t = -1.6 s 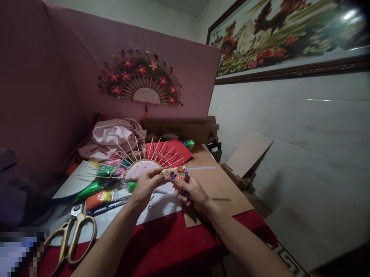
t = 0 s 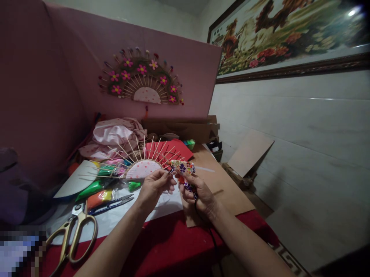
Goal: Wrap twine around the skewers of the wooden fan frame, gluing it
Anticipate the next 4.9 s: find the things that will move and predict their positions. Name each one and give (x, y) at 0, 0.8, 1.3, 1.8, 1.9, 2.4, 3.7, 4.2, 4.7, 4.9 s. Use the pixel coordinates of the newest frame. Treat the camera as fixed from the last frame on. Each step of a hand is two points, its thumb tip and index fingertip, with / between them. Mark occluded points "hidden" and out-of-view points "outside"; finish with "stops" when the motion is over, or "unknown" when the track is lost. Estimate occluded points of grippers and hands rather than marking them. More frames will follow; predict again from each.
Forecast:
floral-patterned hot glue gun: (184, 169) (184, 171) (184, 175) (184, 172) (184, 173) (182, 172) (182, 181) (180, 183) (183, 180) (185, 180)
left hand: (171, 174)/(170, 178) (165, 170)/(166, 169) (166, 171)/(165, 170) (166, 171)/(164, 171) (163, 169)/(163, 171) (162, 169)/(162, 168) (167, 189)/(163, 194) (163, 192)/(162, 194) (165, 187)/(162, 190) (168, 187)/(163, 190)
right hand: (186, 173)/(177, 176) (183, 177)/(179, 181) (178, 183)/(180, 190) (184, 179)/(177, 184) (186, 176)/(177, 183) (183, 177)/(177, 182) (183, 187)/(184, 194) (182, 188)/(184, 195) (185, 189)/(184, 193) (187, 190)/(186, 192)

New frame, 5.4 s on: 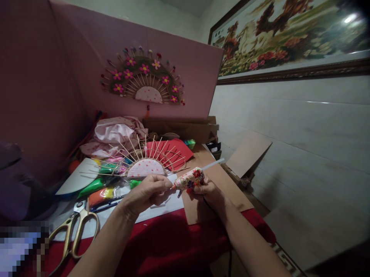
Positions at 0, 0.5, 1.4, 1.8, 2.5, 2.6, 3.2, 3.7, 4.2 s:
floral-patterned hot glue gun: (191, 179) (186, 180) (185, 174) (185, 171) (183, 171) (185, 170) (184, 171) (187, 174) (187, 169)
left hand: (172, 183)/(165, 193) (171, 188)/(170, 195) (172, 178)/(168, 182) (172, 171)/(170, 172) (164, 168)/(162, 173) (161, 168)/(158, 177) (168, 167)/(166, 171) (157, 167)/(150, 178) (170, 171)/(166, 173)
right hand: (194, 189)/(189, 191) (190, 188)/(188, 194) (189, 176)/(180, 183) (188, 173)/(180, 180) (187, 173)/(178, 179) (188, 172)/(179, 178) (187, 172)/(179, 179) (185, 183)/(183, 186) (188, 173)/(180, 179)

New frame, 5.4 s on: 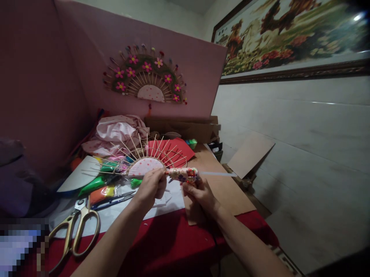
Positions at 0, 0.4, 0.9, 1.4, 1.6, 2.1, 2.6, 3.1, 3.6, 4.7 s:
floral-patterned hot glue gun: (186, 175) (190, 169) (191, 165) (192, 168) (189, 170) (187, 173) (189, 179) (194, 168) (196, 166) (198, 164)
left hand: (167, 169)/(160, 180) (167, 168)/(165, 175) (163, 169)/(155, 180) (172, 169)/(169, 174) (171, 168)/(169, 180) (172, 170)/(170, 180) (159, 166)/(153, 176) (169, 170)/(169, 171) (173, 172)/(174, 175) (154, 172)/(152, 172)
right hand: (183, 185)/(183, 188) (191, 175)/(183, 180) (194, 169)/(186, 176) (196, 170)/(190, 183) (194, 173)/(187, 185) (188, 177)/(182, 187) (185, 187)/(185, 188) (192, 175)/(186, 181) (194, 172)/(187, 178) (194, 169)/(189, 174)

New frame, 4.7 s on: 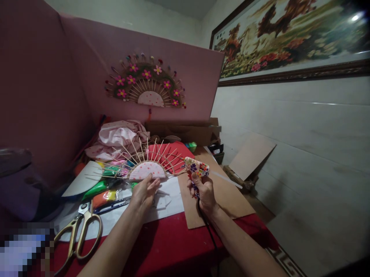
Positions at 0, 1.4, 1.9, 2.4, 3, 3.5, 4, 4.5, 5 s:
floral-patterned hot glue gun: (197, 168) (204, 179) (202, 188) (203, 190) (202, 190) (203, 189) (202, 189) (202, 188) (202, 185)
wooden skewer fan frame with dotted half-circle base and twine: (147, 166) (139, 158) (138, 160) (138, 160) (139, 160) (139, 159) (140, 159) stops
left hand: (155, 176)/(152, 176) (146, 165)/(144, 161) (147, 168)/(142, 162) (148, 169)/(141, 160) (149, 168)/(143, 161) stops
right hand: (193, 174)/(188, 178) (193, 187)/(189, 197) (191, 196)/(192, 213) (190, 196)/(193, 214) (191, 195)/(196, 217) (191, 194)/(198, 217) (191, 196)/(199, 215) (192, 194)/(198, 213) (192, 191)/(197, 213)

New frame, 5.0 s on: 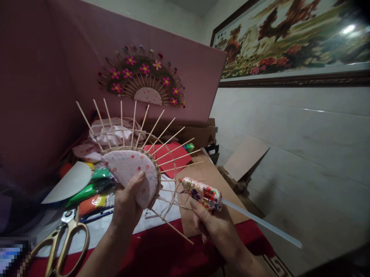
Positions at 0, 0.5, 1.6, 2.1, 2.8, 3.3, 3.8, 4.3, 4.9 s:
floral-patterned hot glue gun: (202, 193) (208, 188) (229, 174) (205, 187) (209, 192) (217, 199) stops
wooden skewer fan frame with dotted half-circle base and twine: (138, 164) (141, 165) (144, 166) (147, 168) (153, 171) stops
left hand: (146, 172)/(142, 166) (145, 171)/(143, 168) (144, 172)/(144, 168) (144, 173)/(147, 170) (149, 176)/(154, 174) (151, 177)/(155, 175) (151, 177)/(155, 175) (150, 178)/(154, 175) (148, 178)/(153, 174)
right hand: (192, 200)/(197, 224) (201, 195)/(194, 207) (220, 178)/(220, 184) (208, 194)/(205, 183) (188, 191)/(188, 191) (184, 186)/(185, 189) (182, 184)/(182, 187) (180, 184)/(182, 189) (179, 185)/(181, 189)

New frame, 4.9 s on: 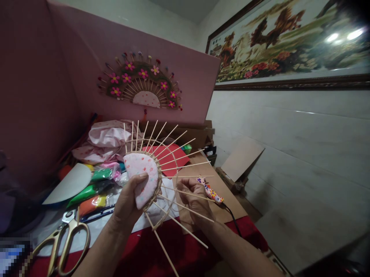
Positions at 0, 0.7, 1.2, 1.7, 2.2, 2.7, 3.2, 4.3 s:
left hand: (148, 177)/(152, 173) (148, 176)/(152, 173) (143, 169)/(151, 167) (152, 176)/(158, 173) (149, 174)/(158, 172) (149, 173)/(160, 172) (151, 179)/(161, 170) (147, 177)/(161, 169)
right hand: (177, 183)/(179, 187) (177, 183)/(179, 187) (178, 181)/(179, 185) (176, 180)/(179, 183) (176, 179)/(177, 183) (181, 174)/(178, 175) (184, 171)/(182, 170) (185, 174)/(182, 171)

